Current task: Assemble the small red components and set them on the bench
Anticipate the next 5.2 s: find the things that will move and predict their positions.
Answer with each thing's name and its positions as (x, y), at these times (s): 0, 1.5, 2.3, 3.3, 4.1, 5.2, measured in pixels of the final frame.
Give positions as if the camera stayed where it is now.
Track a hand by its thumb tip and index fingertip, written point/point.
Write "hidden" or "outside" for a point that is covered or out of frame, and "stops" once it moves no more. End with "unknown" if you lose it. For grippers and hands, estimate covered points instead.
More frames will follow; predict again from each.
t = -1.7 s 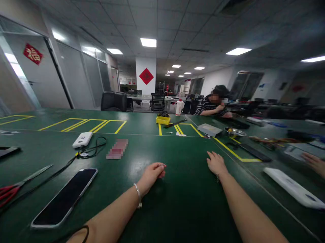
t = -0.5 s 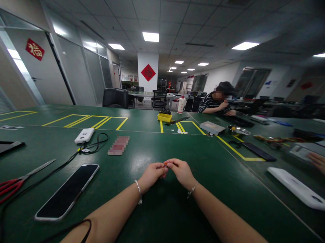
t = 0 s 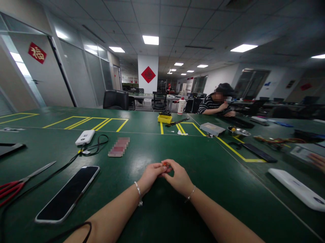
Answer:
small red and silver component: (167, 167) (166, 171) (167, 172) (166, 170) hidden (231, 166)
left hand: (167, 169)/(169, 170) (167, 169)/(170, 172) (168, 170)/(168, 174) (166, 168)/(167, 170) (165, 175)/(167, 170) (166, 180)/(169, 170)
right hand: (165, 174)/(163, 163) (164, 173)/(165, 170) (166, 173)/(169, 175) (163, 173)/(165, 171) (223, 158)/(227, 160) (204, 156)/(205, 153)

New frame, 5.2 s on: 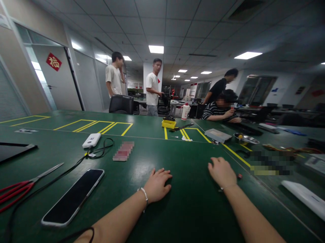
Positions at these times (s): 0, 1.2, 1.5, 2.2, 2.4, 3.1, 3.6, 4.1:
small red and silver component: (240, 176) hidden hidden hidden hidden (172, 179) (172, 177) (172, 175)
left hand: (171, 187)/(174, 177) (171, 185)/(173, 177) (174, 175)/(175, 175) (171, 176)/(171, 174) (171, 177)/(171, 174) (174, 181)/(175, 180) (174, 180)/(173, 179) (173, 179)/(173, 178)
right hand: (210, 164)/(211, 160) (218, 167)/(216, 166) (168, 182)/(167, 173) (231, 178)/(228, 179) (224, 175)/(220, 175) (175, 176)/(171, 179) stops

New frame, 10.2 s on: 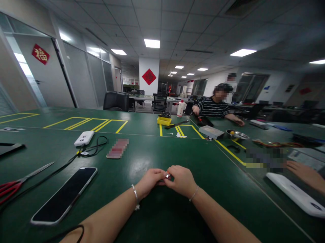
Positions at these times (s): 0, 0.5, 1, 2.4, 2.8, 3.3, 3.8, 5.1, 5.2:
small red and silver component: (169, 176) (164, 173) (166, 174) (222, 168) (209, 168) (191, 168) (172, 168) (163, 173) (163, 173)
small red cap piece: hidden hidden hidden hidden hidden hidden (225, 174) (165, 167) (165, 166)
left hand: (168, 175)/(168, 178) (164, 170)/(167, 173) (165, 171)/(167, 173) (165, 184)/(168, 172) (164, 184)/(168, 173) (164, 184)/(168, 173) (165, 171)/(167, 169) (166, 176)/(166, 176) (166, 175)/(166, 175)
right hand: (166, 178)/(170, 178) (161, 178)/(160, 167) (164, 176)/(164, 172) (194, 160)/(194, 157) (222, 168)/(221, 170) (221, 173)/(220, 174) (170, 170)/(169, 168) (166, 171)/(166, 166) (166, 171)/(166, 168)

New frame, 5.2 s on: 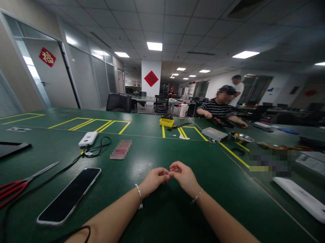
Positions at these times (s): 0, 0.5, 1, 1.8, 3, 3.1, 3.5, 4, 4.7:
left hand: (170, 178)/(170, 178) (168, 175)/(169, 175) (168, 172)/(168, 172) (170, 175)/(171, 178) (170, 176)/(169, 180) (169, 176)/(169, 180) (167, 170)/(171, 173) (169, 174)/(170, 176) (170, 174)/(169, 178)
right hand: (170, 174)/(170, 170) (168, 175)/(164, 174) (169, 175)/(165, 169) (168, 178)/(171, 179) (169, 179)/(171, 179) (169, 179)/(171, 179) (166, 176)/(167, 172) (167, 176)/(167, 176) (167, 178)/(171, 179)

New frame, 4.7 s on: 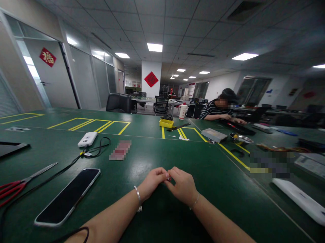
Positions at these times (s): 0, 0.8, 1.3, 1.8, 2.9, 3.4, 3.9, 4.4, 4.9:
small red and silver component: (169, 178) (169, 178) (169, 178) (168, 178) (169, 177) (183, 163) (209, 169) (232, 176) (232, 176)
left hand: (169, 175)/(168, 179) (169, 176)/(171, 181) (169, 177)/(168, 179) (169, 177)/(167, 179) (169, 176)/(170, 179) (166, 173)/(168, 173) (163, 181)/(165, 173) stops
right hand: (166, 179)/(170, 181) (166, 179)/(168, 180) (167, 179)/(168, 177) (165, 180)/(169, 179) (165, 180)/(167, 177) (182, 164)/(184, 164) (228, 172)/(235, 174) (204, 163)/(209, 156) (176, 172)/(176, 168)

